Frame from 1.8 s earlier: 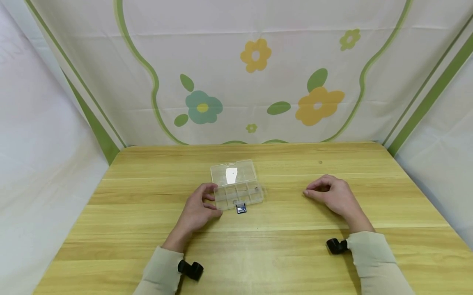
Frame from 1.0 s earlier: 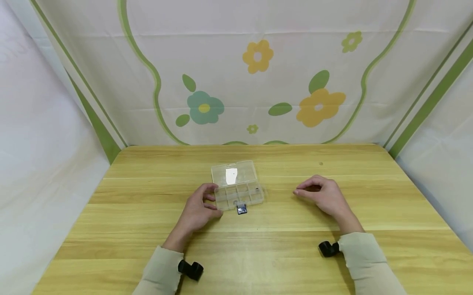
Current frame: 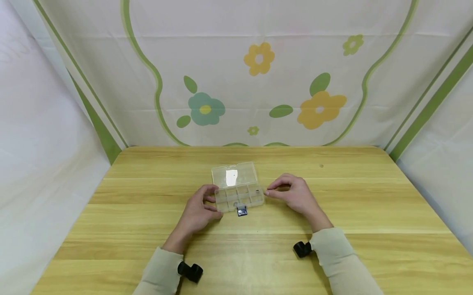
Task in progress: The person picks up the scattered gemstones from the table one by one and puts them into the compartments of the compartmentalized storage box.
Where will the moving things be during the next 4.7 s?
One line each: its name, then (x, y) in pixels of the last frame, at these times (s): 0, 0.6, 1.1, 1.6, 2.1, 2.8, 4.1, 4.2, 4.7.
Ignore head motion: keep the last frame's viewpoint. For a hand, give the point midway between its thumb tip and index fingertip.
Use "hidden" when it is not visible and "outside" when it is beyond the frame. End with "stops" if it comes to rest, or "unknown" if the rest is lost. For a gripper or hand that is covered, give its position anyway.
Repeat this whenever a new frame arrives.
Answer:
small dark gemstone: (265, 193) (253, 195) (248, 196) (238, 197) (223, 200) (219, 203) (221, 203) (221, 203) (225, 205)
right hand: (267, 192) (254, 194) (249, 195) (239, 196) (225, 199) (220, 203) (221, 202) (222, 200) (237, 181)

